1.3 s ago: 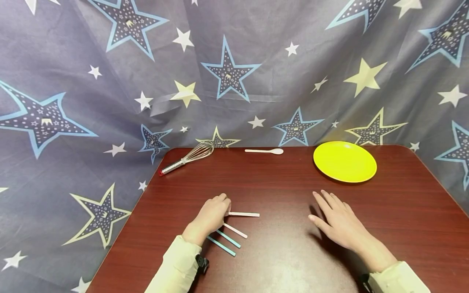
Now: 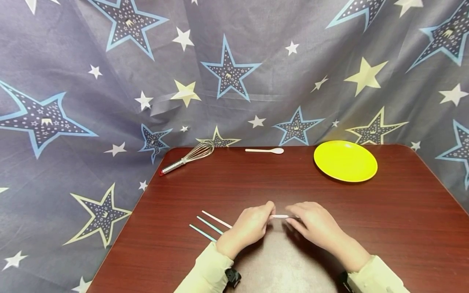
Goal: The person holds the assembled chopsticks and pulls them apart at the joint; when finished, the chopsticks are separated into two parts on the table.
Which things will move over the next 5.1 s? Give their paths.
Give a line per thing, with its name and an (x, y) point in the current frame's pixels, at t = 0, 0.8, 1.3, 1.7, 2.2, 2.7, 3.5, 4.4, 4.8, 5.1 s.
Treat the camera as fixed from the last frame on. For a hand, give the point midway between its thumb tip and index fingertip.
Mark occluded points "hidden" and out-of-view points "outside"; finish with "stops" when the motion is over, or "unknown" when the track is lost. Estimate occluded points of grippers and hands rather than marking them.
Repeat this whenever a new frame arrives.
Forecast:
pink chopstick tip half: (272, 216) (278, 219) (279, 218) (277, 208) (267, 193) (271, 193) (265, 193) stops
pink chopstick handle half: (292, 216) (292, 220) (292, 219) (298, 212) (304, 214) (302, 224) (307, 228) stops
pink chopstick handle half: (229, 226) (229, 226) (229, 226) (229, 226) (229, 226) (229, 226) (229, 226) (229, 226) (241, 228) (240, 230)
left hand: (269, 214) (275, 220) (278, 218) (271, 208) (260, 194) (262, 194) (254, 195) (226, 218) (217, 223) (216, 223)
right hand: (281, 215) (285, 221) (287, 221) (293, 215) (302, 214) (299, 223) (300, 223) (301, 220) (302, 219) (304, 218)

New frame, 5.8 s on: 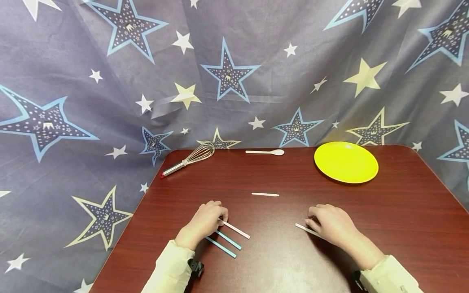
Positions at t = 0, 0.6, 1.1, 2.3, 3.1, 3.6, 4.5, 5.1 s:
pink chopstick tip half: (221, 221) (236, 214) (260, 216) (274, 224) (278, 227) (278, 226) (269, 211) (258, 207)
pink chopstick handle half: (237, 230) (254, 218) (279, 219) (290, 226) (290, 227) (290, 227) (299, 218) (309, 215)
left hand: (218, 223) (233, 213) (254, 215) (278, 224) (279, 227) (279, 226) (262, 213) (251, 206)
right hand: (304, 221) (302, 220) (290, 210) (285, 229) (285, 228) (285, 228) (295, 220) (305, 215)

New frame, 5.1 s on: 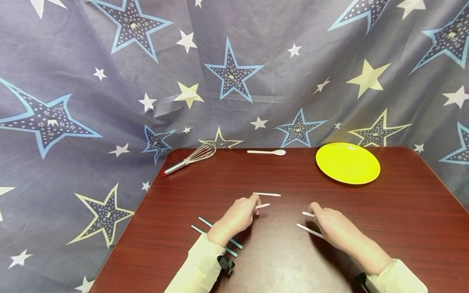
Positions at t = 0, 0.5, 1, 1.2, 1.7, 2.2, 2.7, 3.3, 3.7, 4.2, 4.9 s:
pink chopstick tip half: (260, 207) (262, 204) (268, 200) (268, 200) (268, 198) (270, 196) (270, 196) (271, 196) (270, 195) (270, 196) (266, 196)
pink chopstick handle half: (311, 215) (311, 219) (310, 219) (310, 220) (309, 222) (309, 223) (309, 225) (310, 227) stops
left hand: (253, 206) (255, 204) (259, 200) (260, 200) (261, 196) (262, 194) (261, 195) (262, 194) (262, 194) (262, 194) (249, 204)
right hand: (307, 215) (310, 220) stops

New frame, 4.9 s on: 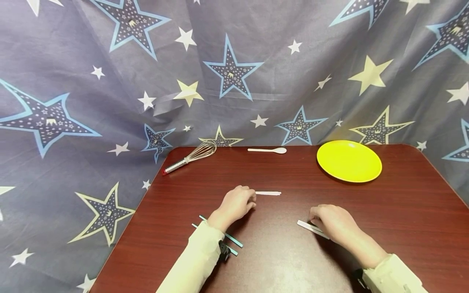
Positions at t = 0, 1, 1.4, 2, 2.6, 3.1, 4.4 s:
blue chopstick tip half: (204, 219) hidden hidden hidden hidden hidden (217, 220)
left hand: (249, 203) (222, 220) (215, 224) (212, 225) (212, 226) (211, 226) (211, 220)

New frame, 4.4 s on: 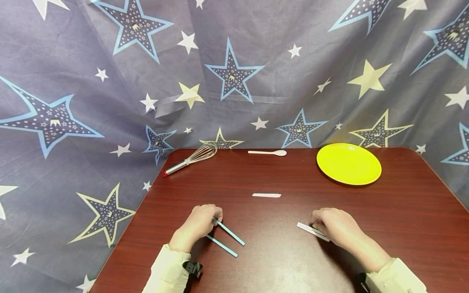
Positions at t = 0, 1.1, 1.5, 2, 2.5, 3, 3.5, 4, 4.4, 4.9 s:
blue chopstick tip half: (218, 221) (229, 218) (241, 219) (253, 220) (264, 222) (271, 225) (276, 227) (280, 229) stops
blue chopstick handle half: (233, 235) (248, 229) (263, 230) (279, 232) (284, 232) (288, 231) stops
left hand: (211, 221) (224, 218) (237, 219) (250, 221) (259, 222) (267, 224) (275, 227) (280, 229) stops
right hand: (308, 225) (307, 224) (300, 219) (284, 220) (274, 231) (279, 231) (279, 230) (283, 233) stops

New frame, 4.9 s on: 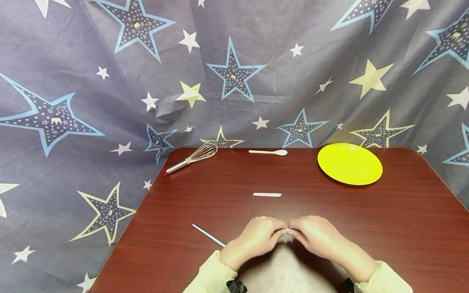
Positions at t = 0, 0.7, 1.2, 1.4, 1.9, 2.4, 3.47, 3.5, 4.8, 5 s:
blue chopstick tip half: (283, 230) (283, 232) (283, 232) (283, 231) (282, 229) (274, 219) (268, 219) (268, 219) (265, 214) (265, 214)
blue chopstick handle half: (292, 231) (292, 233) (292, 232) (292, 232) (294, 229) (304, 221) (309, 225) (309, 225) (313, 220) (312, 223)
left hand: (281, 232) (279, 234) (280, 233) (280, 233) (279, 230) (266, 220) (262, 218) (262, 218) (254, 212) (254, 212)
right hand: (286, 234) (287, 236) (287, 235) (287, 235) (291, 233) (298, 223) (307, 226) (306, 226) (312, 224) (313, 225)

